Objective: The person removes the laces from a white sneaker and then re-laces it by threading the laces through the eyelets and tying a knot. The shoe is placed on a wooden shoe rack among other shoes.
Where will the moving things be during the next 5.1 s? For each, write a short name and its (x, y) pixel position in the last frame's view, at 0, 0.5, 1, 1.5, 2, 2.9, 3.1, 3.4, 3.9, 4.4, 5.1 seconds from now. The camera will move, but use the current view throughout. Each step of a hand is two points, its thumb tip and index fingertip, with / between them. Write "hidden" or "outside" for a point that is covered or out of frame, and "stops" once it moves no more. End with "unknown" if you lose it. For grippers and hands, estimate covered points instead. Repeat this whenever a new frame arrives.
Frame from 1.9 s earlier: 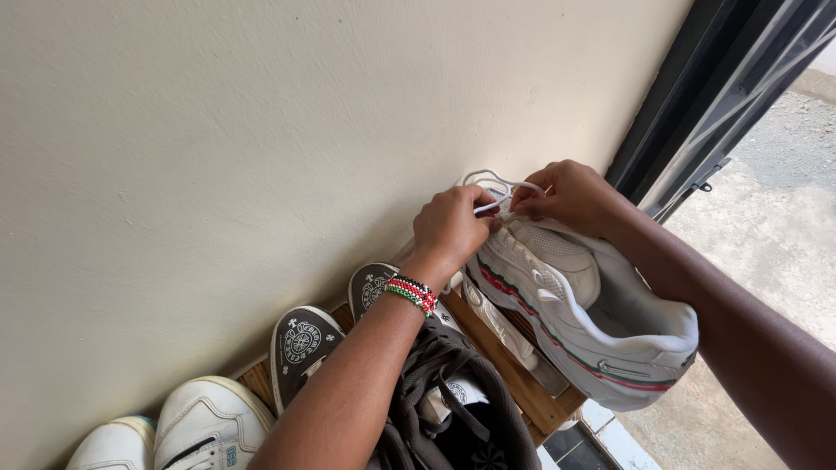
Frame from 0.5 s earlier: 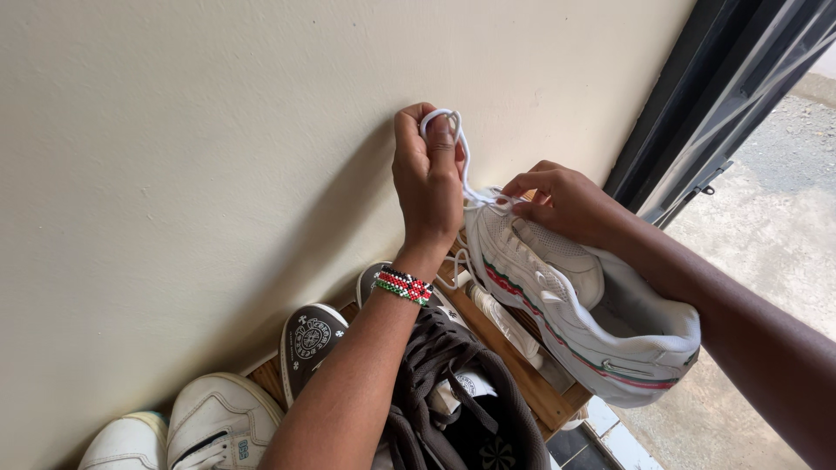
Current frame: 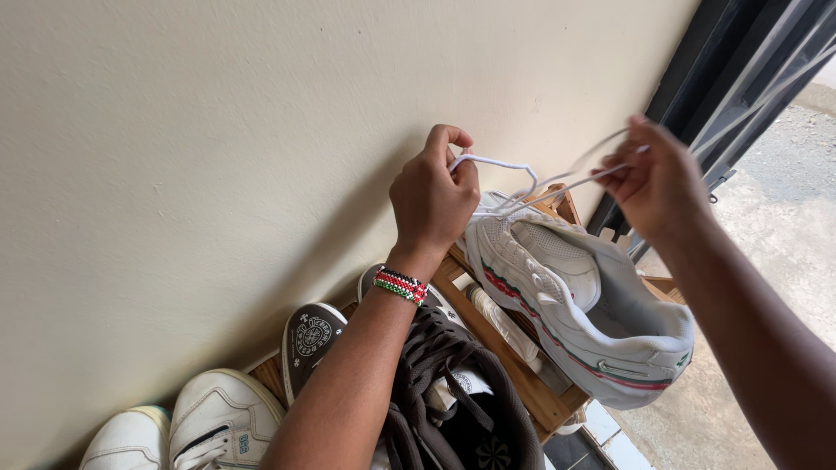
white sneaker with red and green stripes: (572, 298) (572, 298) (572, 298) (570, 297) (566, 294) (582, 288) (590, 295) (586, 311) (595, 325) (587, 326) (591, 335)
white shoelace: (530, 180) (556, 168) (500, 215) (552, 167) (497, 201) (510, 212) (529, 211) (540, 217) (464, 197) (504, 229) (555, 222)
left hand: (460, 159)/(463, 144) (418, 122)/(432, 106) (452, 221)/(443, 226) (492, 212)/(484, 214) (440, 118)/(447, 134) (497, 225)/(479, 224) (494, 230)/(486, 230) (493, 234)/(491, 237) (431, 145)/(456, 171) (501, 234)/(481, 235) (487, 234)/(456, 243)
right hand: (631, 122)/(634, 141) (719, 143)/(782, 95) (524, 218)/(503, 196) (587, 133)/(563, 174) (584, 145)/(567, 148) (547, 237)/(535, 201) (561, 236)/(538, 217) (577, 225)/(557, 225) (538, 228)/(535, 223) (522, 218)/(524, 212) (636, 209)/(629, 213)

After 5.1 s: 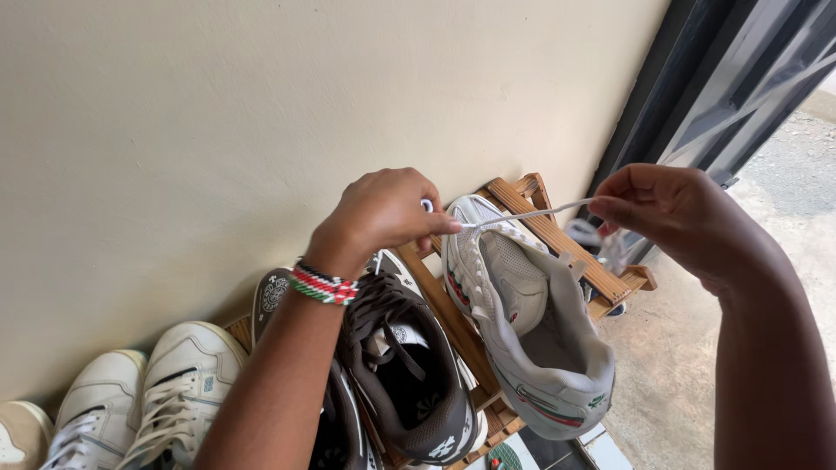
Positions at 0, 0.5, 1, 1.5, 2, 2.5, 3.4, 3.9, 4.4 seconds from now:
white shoelace: (522, 215) (516, 178) (555, 244) (549, 186) (526, 171) (595, 264) (517, 152) (491, 184) (568, 214)
left hand: (458, 223)/(431, 229) (537, 180)/(540, 156) (511, 175)/(518, 174) (505, 155)/(504, 175) (423, 148)/(435, 136) (557, 218)/(555, 223) (404, 116)/(423, 124) (394, 130)/(414, 120) (554, 223)/(550, 228)
right hand: (598, 208)/(595, 212) (543, 214)/(521, 181) (564, 168)/(541, 203) (573, 200)/(543, 203) (625, 201)/(604, 198) (568, 207)/(558, 215) (666, 178)/(655, 180) (643, 202)/(632, 194) (597, 215)/(586, 222)

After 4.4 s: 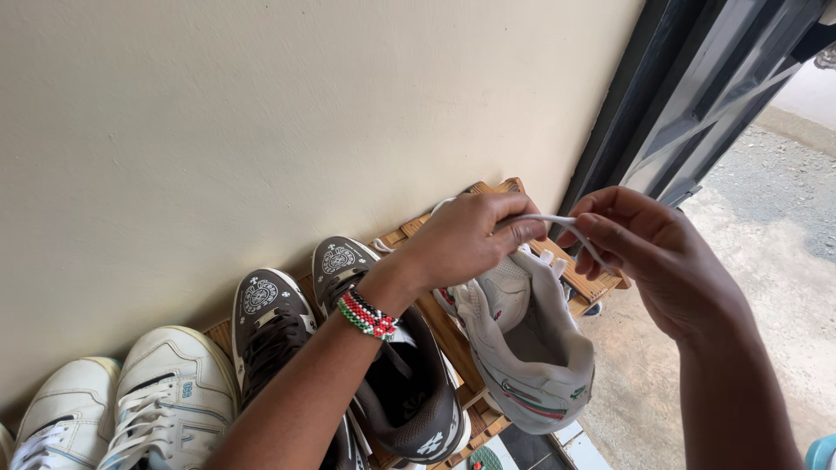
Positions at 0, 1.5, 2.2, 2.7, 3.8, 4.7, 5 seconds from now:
white shoelace: (555, 221) (578, 204) (610, 307) (517, 231) (682, 341) (653, 360) (653, 369)
left hand: (542, 230)/(537, 234) (538, 229)/(521, 231) (447, 238)/(471, 221) (442, 235)/(454, 186) (696, 300)/(682, 235) (612, 314)/(608, 309) (612, 316)/(612, 312)
right hand: (584, 222)/(573, 228) (659, 198)/(628, 205) (719, 251)/(713, 247) (521, 231)/(513, 236) (690, 268)/(666, 288) (709, 426)/(693, 416) (706, 435)/(686, 432)

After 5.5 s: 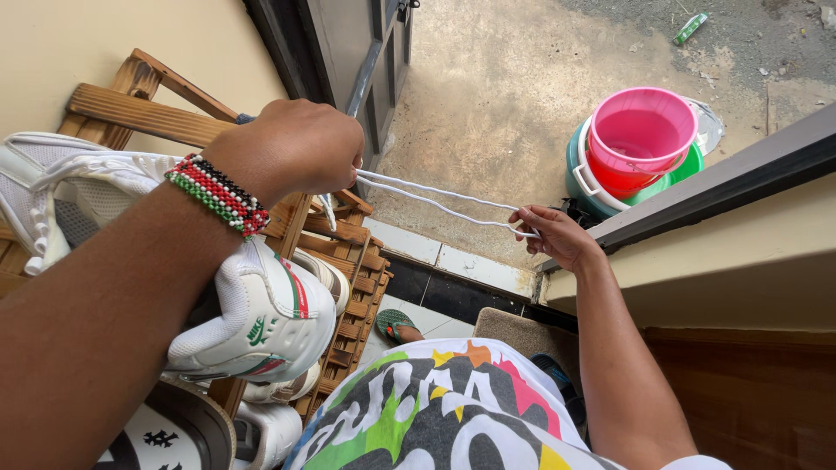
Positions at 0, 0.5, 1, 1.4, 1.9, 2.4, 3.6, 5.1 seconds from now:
white shoelace: (438, 200) (404, 192) (380, 157) (156, 40) outside outside outside outside
left hand: (336, 172)/(339, 174) (336, 152)/(338, 157) (350, 114)/(337, 108) outside/(16, 6) outside outside (63, 119)/(80, 108) (75, 121)/(69, 127)
right hand: (522, 209)/(515, 224) (494, 196)/(488, 195) (344, 145)/(338, 157) (239, 107)/(248, 132) (146, 182)/(160, 149) outside (110, 109)/(135, 91) (193, 125)/(212, 141)

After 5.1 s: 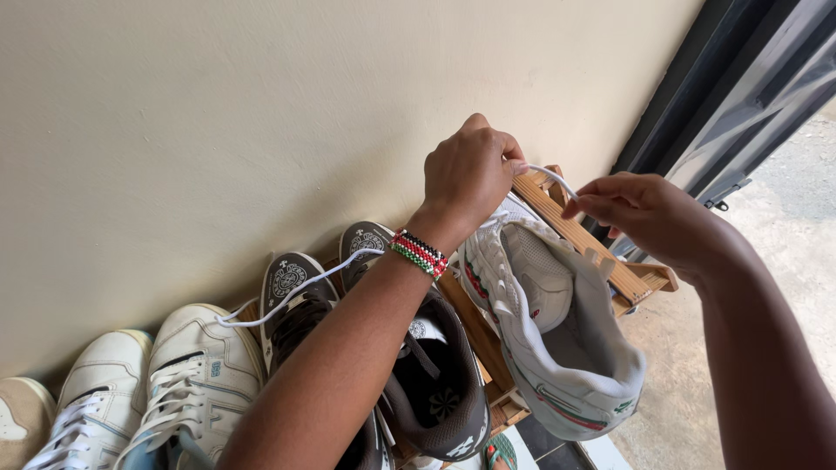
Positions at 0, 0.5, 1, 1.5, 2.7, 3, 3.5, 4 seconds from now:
left hand: (528, 165)/(517, 165) (507, 208)/(517, 212) (510, 214)/(508, 214) (502, 203)/(494, 184) (527, 215)/(520, 210) (529, 216)/(515, 212) (531, 215)/(518, 208) (530, 212)/(523, 207)
right hand: (584, 201)/(573, 212) (543, 194)/(539, 191) (519, 193)/(522, 210) (511, 196)/(518, 208) (526, 198)/(530, 212) (524, 203)/(526, 214) (527, 208)/(533, 205) (528, 233)/(547, 209)

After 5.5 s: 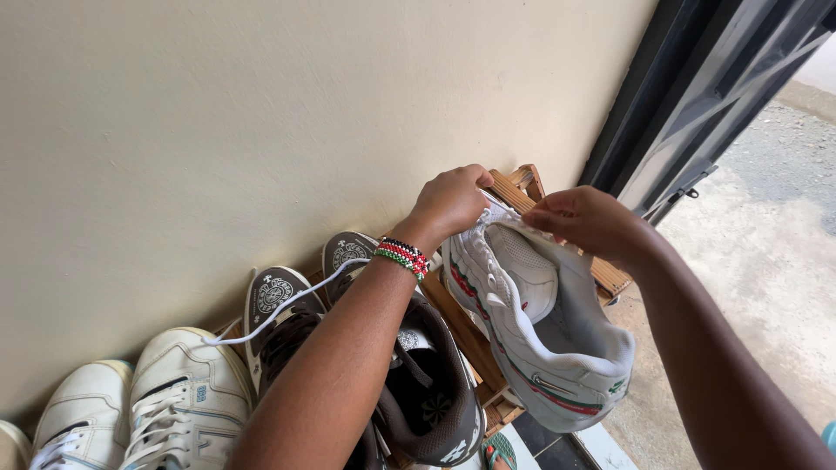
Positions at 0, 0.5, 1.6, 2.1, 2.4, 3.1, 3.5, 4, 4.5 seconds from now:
white shoelace: (316, 287) (551, 202) (494, 189) (543, 218) (490, 214) (500, 221) (498, 219) (495, 194) (499, 215)
left hand: (483, 201)/(486, 184) (471, 192)/(480, 191) (465, 168)/(488, 159) (470, 179)/(491, 183) (458, 206)/(476, 206) (468, 215)/(472, 212) (450, 214)/(447, 216) (492, 186)/(482, 193) (488, 213)/(489, 214)
right hand: (529, 218)/(535, 222) (632, 162)/(626, 172) (538, 224)/(534, 227) (612, 170)/(600, 182) (529, 230)/(526, 228) (561, 227)/(569, 235) (556, 228)/(572, 227) (520, 205)/(513, 194) (511, 207)/(508, 200)

